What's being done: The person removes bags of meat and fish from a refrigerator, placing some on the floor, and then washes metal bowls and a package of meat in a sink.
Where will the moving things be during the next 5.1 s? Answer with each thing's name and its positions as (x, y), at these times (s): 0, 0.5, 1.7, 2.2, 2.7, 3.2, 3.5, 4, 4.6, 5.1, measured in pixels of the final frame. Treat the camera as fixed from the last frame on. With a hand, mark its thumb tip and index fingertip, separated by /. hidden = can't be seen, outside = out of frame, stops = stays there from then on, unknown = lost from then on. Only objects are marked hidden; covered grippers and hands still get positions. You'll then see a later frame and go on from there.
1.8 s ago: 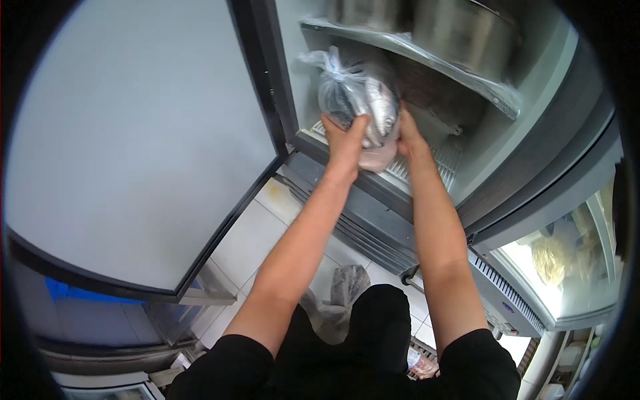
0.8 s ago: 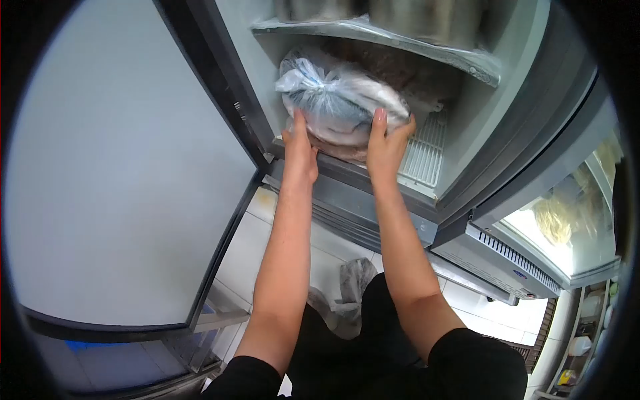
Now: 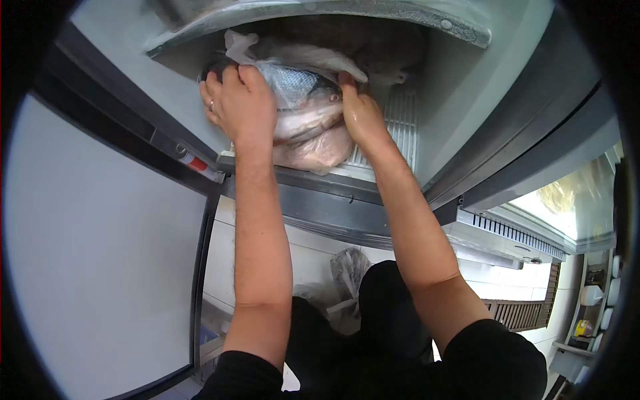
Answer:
clear bag of fish: (293, 92) (283, 97) hidden hidden hidden (270, 100) stops
small round plastic bag of food: (314, 296) (314, 296) (314, 296) (314, 296) (299, 310) (326, 338) (369, 245) (384, 130) (386, 137) (386, 137)
left hand: (244, 69)/(233, 65) (232, 85)/(227, 81) (266, 125)/(222, 98) (228, 248)/(229, 238) (307, 327)/(299, 320) (322, 340)/(313, 353) (388, 289)/(366, 308) (411, 164)/(404, 130) (371, 182)/(368, 153) (317, 387)/(313, 380)
right hand: (343, 71)/(343, 99) (366, 158)/(383, 124) (378, 296)/(380, 284) (360, 285)/(366, 266) (328, 323)/(333, 307) (355, 342)/(347, 352) (403, 276)/(371, 270) (398, 175)/(374, 169) (378, 256)/(370, 255) (352, 293)/(365, 284)

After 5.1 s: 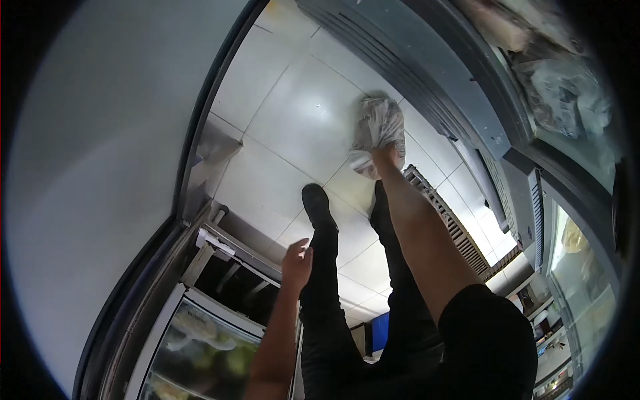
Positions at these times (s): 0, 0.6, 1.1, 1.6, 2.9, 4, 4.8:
oblong plastic bag of dark meat: (378, 132) (410, 203) hidden hidden hidden hidden hidden
labelled package of red meat: (429, 214) (429, 214) (429, 214) (429, 214) (427, 209) (440, 255) (477, 345)
left hand: (310, 247)/(307, 237) (352, 243)/(359, 224) unknown
right hand: (372, 148)/(387, 145) (421, 271)/(415, 261) unknown

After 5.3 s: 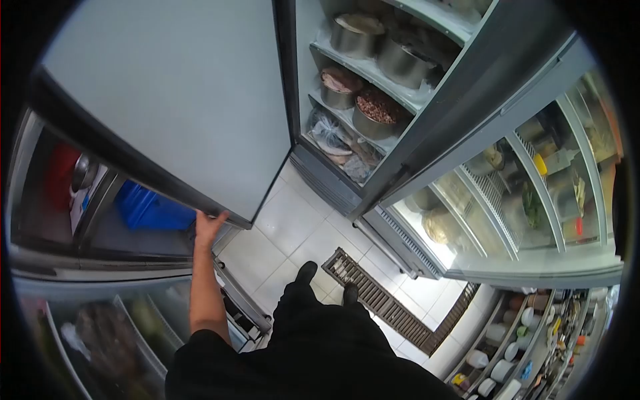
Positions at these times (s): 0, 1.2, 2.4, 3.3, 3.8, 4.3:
labelled package of red meat: hidden (342, 334) outside outside stops
refrigerator door: (180, 105) (351, 190) hidden hidden hidden hidden
left hand: (226, 211)/(212, 200) (324, 374)/(295, 367) outside outside outside outside
right hand: (390, 364)/(401, 361) (361, 319)/(359, 304) outside outside outside outside

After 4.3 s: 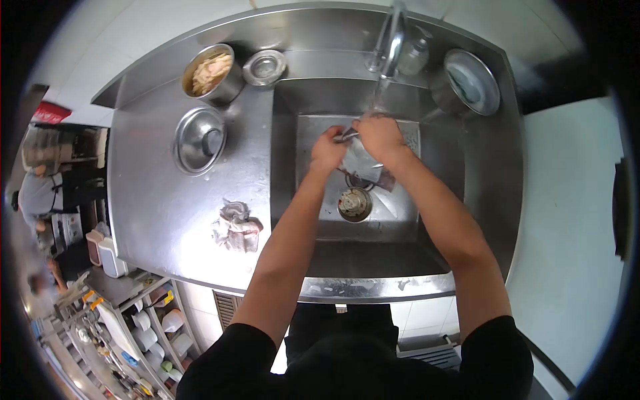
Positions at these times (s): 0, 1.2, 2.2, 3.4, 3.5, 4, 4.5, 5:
wide steel bowl: (355, 140) (323, 161) (229, 200) (239, 192) (262, 182) (356, 122) (378, 152) (386, 145)
cylindrical steel drain basket: (354, 204) (371, 180) (240, 103) (265, 70) stops
round steel drain cover: (264, 67) (264, 67) (264, 67) (258, 63) (259, 55) stops
left hand: (349, 139)/(345, 132) (304, 164)/(301, 156) (209, 214)/(216, 211) (218, 203)/(227, 198) (237, 192)/(245, 185) (329, 123)/(332, 111) (366, 135)/(365, 122) (354, 133)/(347, 134)
right hand: (364, 131)/(361, 127) (367, 206)/(371, 199) (272, 102)/(264, 77) (268, 86)/(276, 61) (278, 80)/(289, 48) (374, 109)/(383, 110) (400, 153)/(397, 140) (360, 148)/(363, 134)

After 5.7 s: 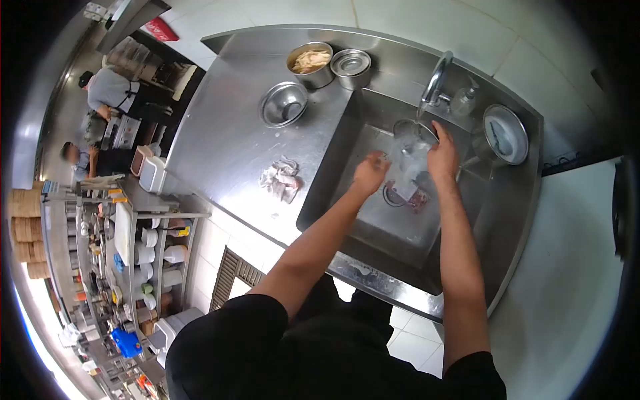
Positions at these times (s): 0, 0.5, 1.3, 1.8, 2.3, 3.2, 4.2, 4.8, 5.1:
wide steel bowl: (414, 138) (405, 135) (392, 148) (333, 107) (278, 153) (257, 73) (261, 64) stops
small steel bowl: (284, 104) (284, 104) (280, 120) (284, 114) (281, 129) (251, 69) (259, 62) stops
steel mixing bowl: hidden hidden (296, 118) (296, 118) (274, 157) (257, 74) (263, 68) stops
white cleaning cloth: (281, 179) (281, 179) (281, 179) (281, 179) (281, 179) (272, 176) (245, 92) (306, 137) (342, 187)
left hand: (386, 166)/(380, 154) (282, 150)/(259, 139) (264, 124)/(276, 129) (272, 122)/(282, 125) (271, 138)/(276, 131) (242, 78)/(243, 78) (222, 105)/(223, 96) (278, 162)/(279, 161) (308, 196)/(307, 193)
right hand: (434, 143)/(433, 126) (421, 136)/(425, 126) (405, 152)/(412, 156) (336, 114)/(355, 111) (308, 130)/(315, 132) (263, 176)/(273, 156) (252, 83)/(256, 75) (319, 128)/(308, 126) (360, 172)/(352, 167)

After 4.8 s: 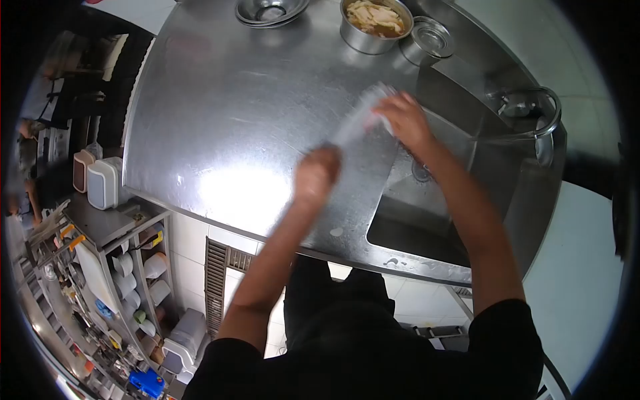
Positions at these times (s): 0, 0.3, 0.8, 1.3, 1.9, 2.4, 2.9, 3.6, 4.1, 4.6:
labelled package of red meat: (420, 150) (420, 150) (420, 150) (420, 150) (420, 150) (420, 150) (420, 150) (420, 150) (422, 156) (395, 137)
white cleaning cloth: (358, 120) (409, 185) (228, 67) (149, 111) (271, 184) (433, 207) (368, 246) (482, 273) stops
left hand: (331, 160)/(333, 158) (385, 207)/(382, 202) (192, 66)/(192, 60) (130, 134)/(129, 132) (278, 234)/(277, 231) (414, 242)/(413, 237) (356, 260)/(363, 254) (473, 287)/(478, 281) (424, 168)/(441, 151) (420, 150)/(407, 132)
right hand: (389, 115)/(375, 111) (439, 174)/(433, 170) (251, 85)/(241, 72) (166, 104)/(159, 103) (285, 155)/(269, 162) (464, 195)/(459, 184) (391, 273)/(392, 266) (498, 285)/(504, 280) (455, 197)/(456, 192) (458, 150)/(471, 148)

